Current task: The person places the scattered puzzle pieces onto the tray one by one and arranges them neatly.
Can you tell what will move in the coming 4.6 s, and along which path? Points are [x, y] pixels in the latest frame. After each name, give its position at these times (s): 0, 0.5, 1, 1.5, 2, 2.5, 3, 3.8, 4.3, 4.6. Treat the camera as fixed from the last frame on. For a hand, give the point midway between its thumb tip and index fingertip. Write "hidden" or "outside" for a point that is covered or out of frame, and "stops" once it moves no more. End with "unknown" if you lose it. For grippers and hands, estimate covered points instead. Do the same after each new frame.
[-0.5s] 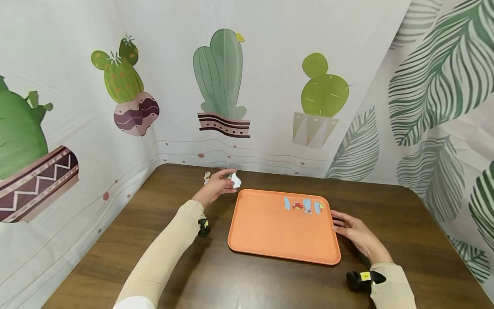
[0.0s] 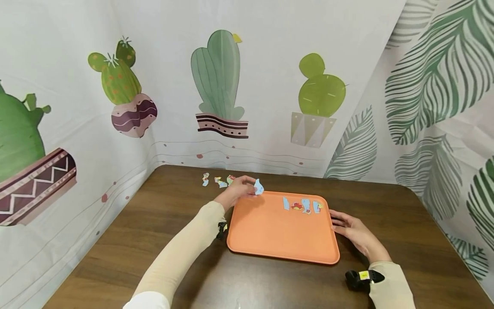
light blue puzzle piece: [259, 187] [271, 197] [276, 202] stops
left hand: [258, 186] [271, 195] [275, 202] [276, 203] [276, 203] [273, 200] [256, 186] [205, 176] stops

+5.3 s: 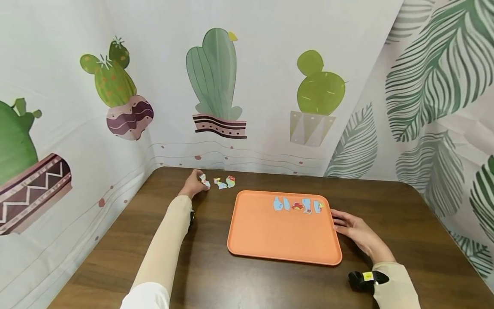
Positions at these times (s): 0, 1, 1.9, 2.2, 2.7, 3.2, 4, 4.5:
narrow multicolored puzzle piece: [205, 181] [214, 181] [251, 191] [261, 197] [265, 204] stops
left hand: [206, 180] [215, 180] [251, 188] [261, 193] [265, 200] [266, 201] [260, 195] [233, 181]

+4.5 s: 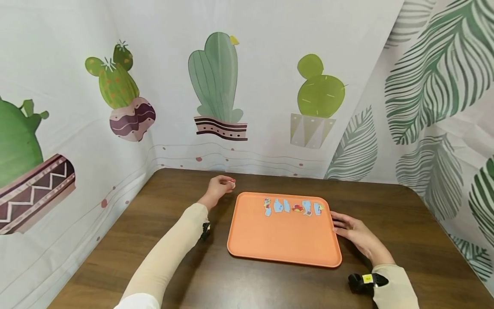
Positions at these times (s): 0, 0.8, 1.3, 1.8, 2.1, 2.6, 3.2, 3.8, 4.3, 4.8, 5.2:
yellow and blue puzzle piece: [221, 185] [221, 185] [220, 183] [222, 183] [229, 182] [246, 192] [256, 203] stops
left hand: [234, 183] [220, 183] [220, 183] [220, 180] [226, 180] [245, 190] [254, 201] [255, 203] [256, 204] [252, 196] [236, 185]

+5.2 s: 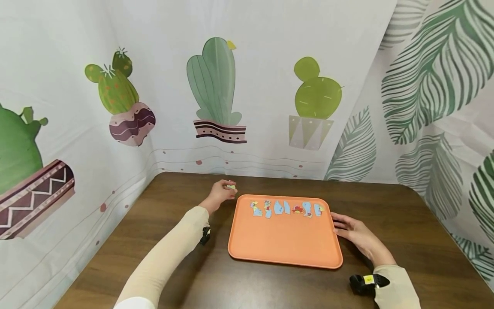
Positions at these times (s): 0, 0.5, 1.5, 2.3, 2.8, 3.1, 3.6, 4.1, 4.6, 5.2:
green and red puzzle piece: [232, 187] [232, 187] [231, 186] [233, 190] [234, 190] [235, 188] [237, 191] [238, 194] [253, 196] [282, 205]
left hand: [236, 188] [228, 183] [231, 184] [232, 190] [230, 189] [232, 188] [235, 190] [239, 193] [254, 194] [282, 201]

